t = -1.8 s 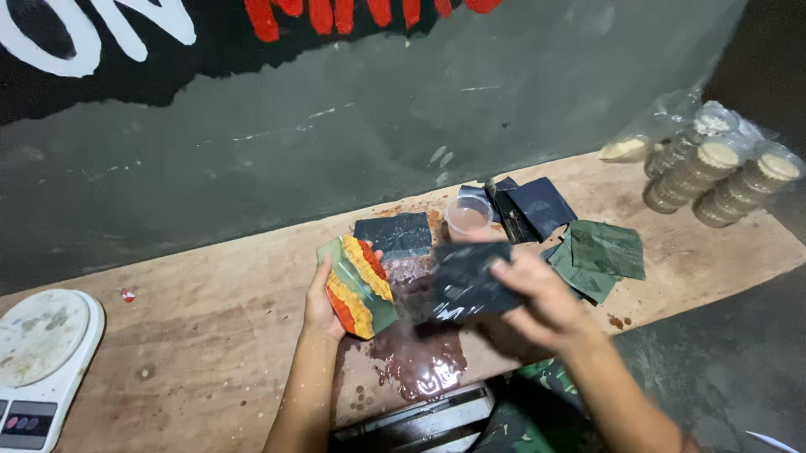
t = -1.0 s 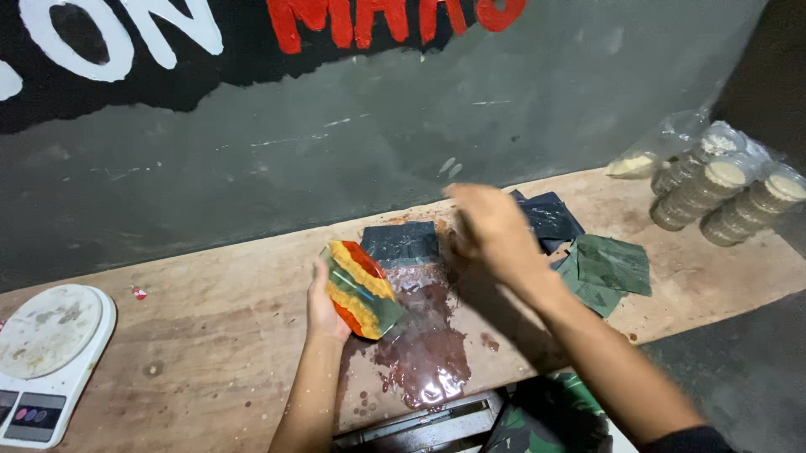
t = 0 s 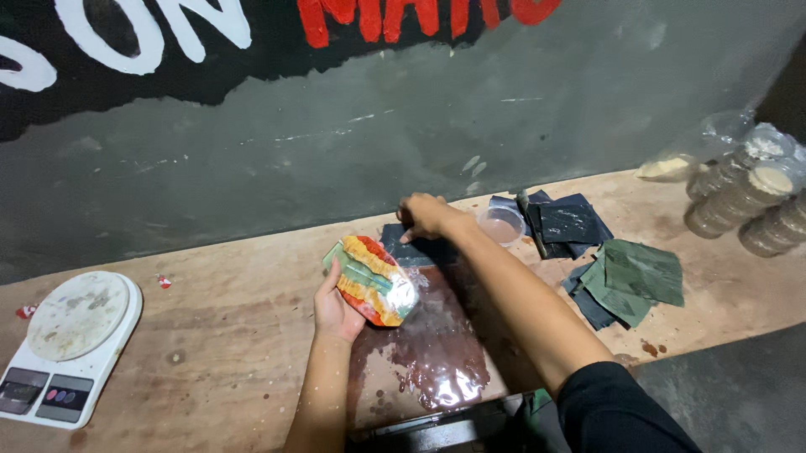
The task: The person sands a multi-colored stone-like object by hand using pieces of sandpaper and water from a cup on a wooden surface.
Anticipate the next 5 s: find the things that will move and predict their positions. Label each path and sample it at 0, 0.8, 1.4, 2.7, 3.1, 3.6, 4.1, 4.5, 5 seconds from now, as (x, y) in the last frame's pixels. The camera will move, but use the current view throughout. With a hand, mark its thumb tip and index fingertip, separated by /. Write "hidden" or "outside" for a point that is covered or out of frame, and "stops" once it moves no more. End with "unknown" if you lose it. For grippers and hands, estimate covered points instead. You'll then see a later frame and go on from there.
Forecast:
green, yellow and red stone-like slab: (371, 281) (364, 276) (379, 290) (385, 294) (385, 296) (389, 302) (392, 305) (390, 304) (385, 310)
dark sandpaper piece with green backing: (416, 245) (415, 227) (444, 208) (496, 223) (495, 225) (510, 215) (460, 214) (417, 244) (376, 279)
left hand: (335, 255)/(358, 246) (315, 254)/(346, 240) (331, 256)/(371, 247) (342, 253)/(385, 247) (341, 255)/(384, 250) (338, 258)/(397, 254) (346, 258)/(401, 256) (345, 258)/(395, 255) (326, 261)/(388, 252)
right hand: (401, 243)/(403, 218) (403, 214)/(405, 209) (445, 177)/(434, 161) (515, 225)/(503, 228) (505, 225)/(499, 229) (525, 197)/(498, 196) (464, 180)/(451, 182) (416, 227)/(415, 230) (384, 302)/(360, 282)

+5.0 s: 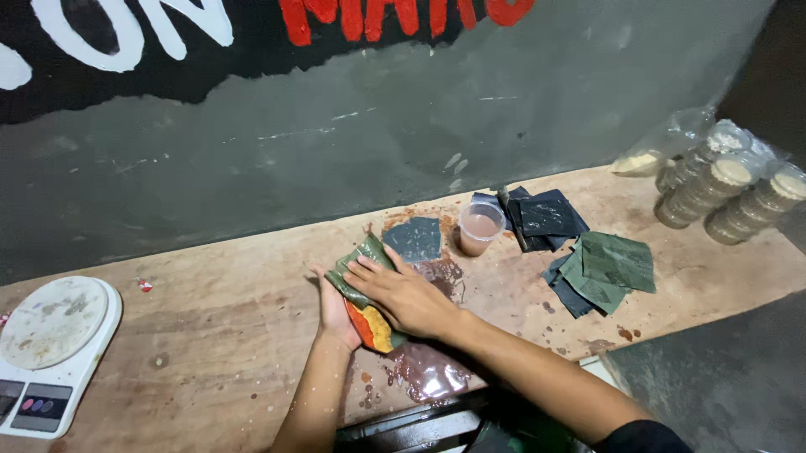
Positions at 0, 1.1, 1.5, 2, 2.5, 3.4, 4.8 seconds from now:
green, yellow and red stone-like slab: (371, 306) (369, 303) (373, 298) (370, 299) (375, 305) (369, 289) (378, 307)
dark sandpaper piece with green backing: (361, 271) (358, 272) (372, 307) (369, 280) (370, 273) (371, 338) (368, 279)
right hand: (370, 297)/(346, 279) (378, 302)/(349, 272) (382, 331)/(357, 309) (399, 309)/(373, 279) (390, 292)/(372, 258) (401, 353)/(360, 330) (398, 305)/(368, 279)

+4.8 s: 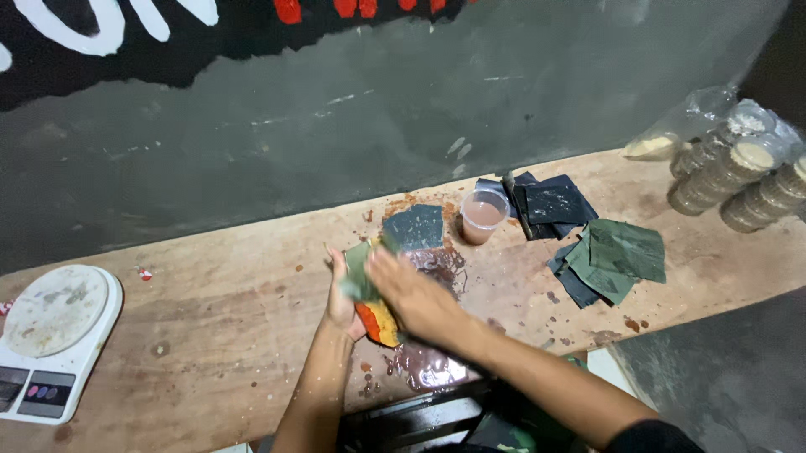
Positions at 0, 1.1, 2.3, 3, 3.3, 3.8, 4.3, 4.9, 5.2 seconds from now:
green, yellow and red stone-like slab: (377, 296) (372, 276) (357, 278) (360, 278) (367, 278) (372, 277) (368, 280) (373, 291) (369, 275)
dark sandpaper piece with green backing: (366, 268) (389, 307) (392, 288) (377, 306) (373, 315) (378, 332) (370, 295) (363, 261) (386, 316)
left hand: (323, 254)/(385, 244) (319, 246)/(390, 240) (297, 253)/(345, 238) (304, 249)/(369, 242) (314, 243)/(372, 233) (315, 247)/(376, 237) (313, 243)/(371, 230) (322, 244)/(387, 234) (315, 240)/(379, 228)
right hand: (397, 295)/(366, 268) (427, 335)/(390, 296) (412, 313)/(391, 282) (427, 327)/(370, 298) (405, 330)/(366, 309) (406, 342)/(370, 325) (388, 318)/(362, 291) (386, 293)/(362, 266) (414, 330)/(387, 304)

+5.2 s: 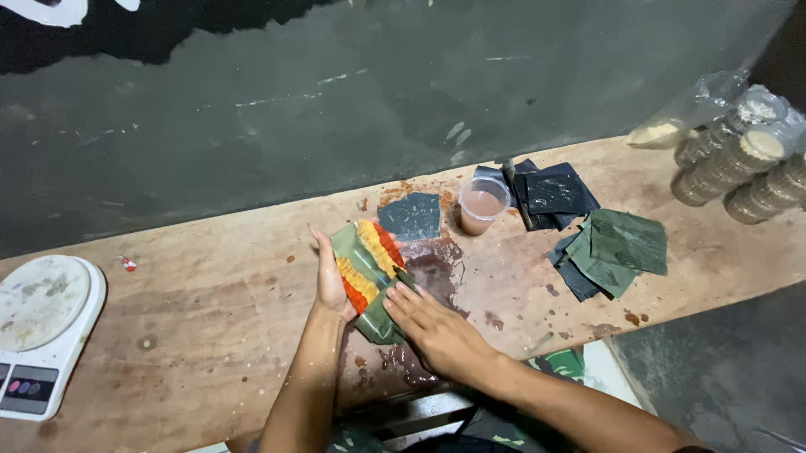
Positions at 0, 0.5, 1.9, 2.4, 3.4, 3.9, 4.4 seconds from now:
green, yellow and red stone-like slab: (366, 269) (371, 282) (373, 283) (373, 285) (366, 263) (364, 271) (367, 278)
dark sandpaper piece with green backing: (384, 312) (381, 258) (376, 257) (370, 249) (390, 311) (378, 318) (363, 276)
left hand: (311, 233)/(377, 221) (311, 238)/(375, 228) (323, 232)/(383, 224) (326, 224)/(386, 218) (309, 232)/(369, 223) (312, 236)/(365, 222) (317, 243)/(369, 243)
right hand: (412, 326)/(385, 300) (407, 288)/(381, 256) (401, 287)/(370, 255) (389, 265)/(368, 234) (418, 338)/(376, 310) (405, 335)/(357, 318) (361, 310)/(338, 279)

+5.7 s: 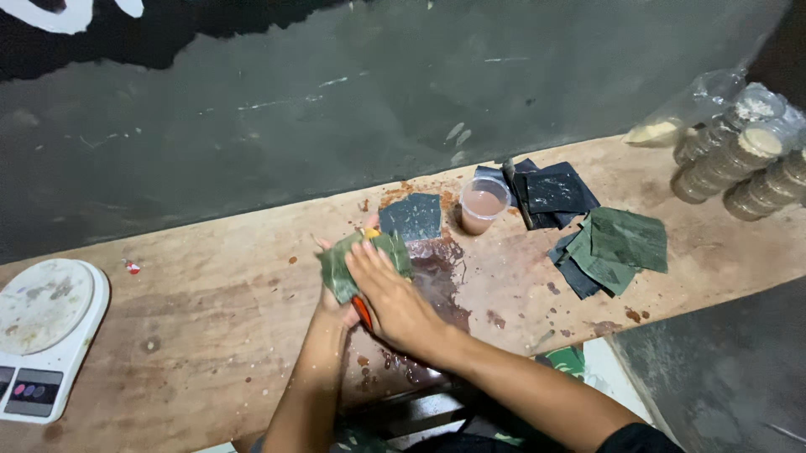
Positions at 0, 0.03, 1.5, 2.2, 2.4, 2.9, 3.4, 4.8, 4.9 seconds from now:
green, yellow and red stone-like slab: (369, 279) (369, 279) (373, 289) (367, 286) (366, 286) (358, 281) (361, 267) (358, 270) (354, 268)
dark sandpaper piece with green backing: (363, 264) (363, 269) (373, 262) (370, 269) (369, 272) (364, 271) (389, 295) (378, 276) (373, 273)
left hand: (312, 234)/(377, 215) (312, 234)/(377, 215) (316, 235)/(383, 224) (318, 238)/(374, 229) (312, 238)/(374, 232) (305, 239)/(358, 223) (330, 232)/(362, 221) (346, 239)/(353, 228) (341, 239)/(349, 227)
right hand: (360, 294)/(347, 257) (363, 300)/(348, 264) (397, 290)/(371, 259) (417, 304)/(369, 263) (412, 307)/(368, 266) (385, 286)/(371, 256) (411, 317)/(393, 286) (396, 298)/(384, 268) (392, 294)/(380, 264)

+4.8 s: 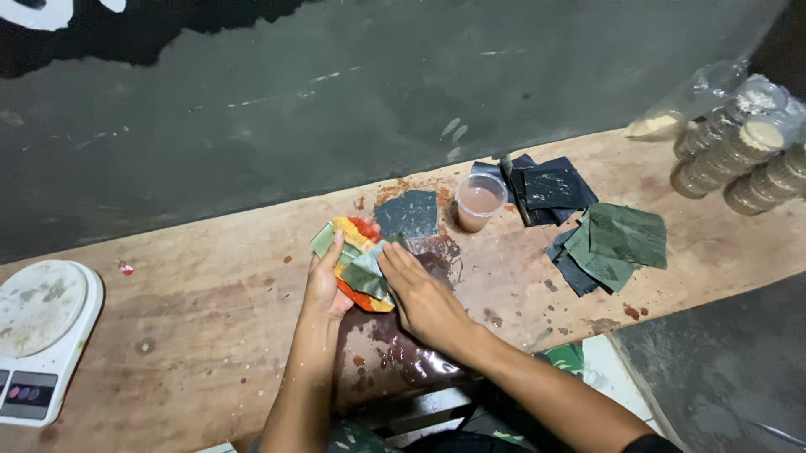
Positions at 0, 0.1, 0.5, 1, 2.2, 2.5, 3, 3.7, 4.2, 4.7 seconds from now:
green, yellow and red stone-like slab: (354, 263) (350, 261) (358, 262) (351, 259) (341, 253) (341, 249) (347, 251) stops
dark sandpaper piece with green backing: (374, 269) (369, 266) (383, 280) (377, 294) (376, 279) (371, 289) (379, 287) (376, 280) stops
left hand: (341, 231)/(349, 220) (337, 232)/(345, 220) (348, 228)/(362, 220) (332, 228)/(339, 218) (319, 227)/(335, 219) (320, 229)/(327, 225) stops
right hand: (392, 291)/(380, 260) (388, 287)/(376, 256) (412, 303)/(387, 268) (398, 317)/(374, 291) (431, 304)/(377, 270) (419, 318)/(366, 284) (403, 312)/(373, 283) (431, 303)/(376, 275) (419, 313)/(374, 287) (402, 306)/(372, 280)

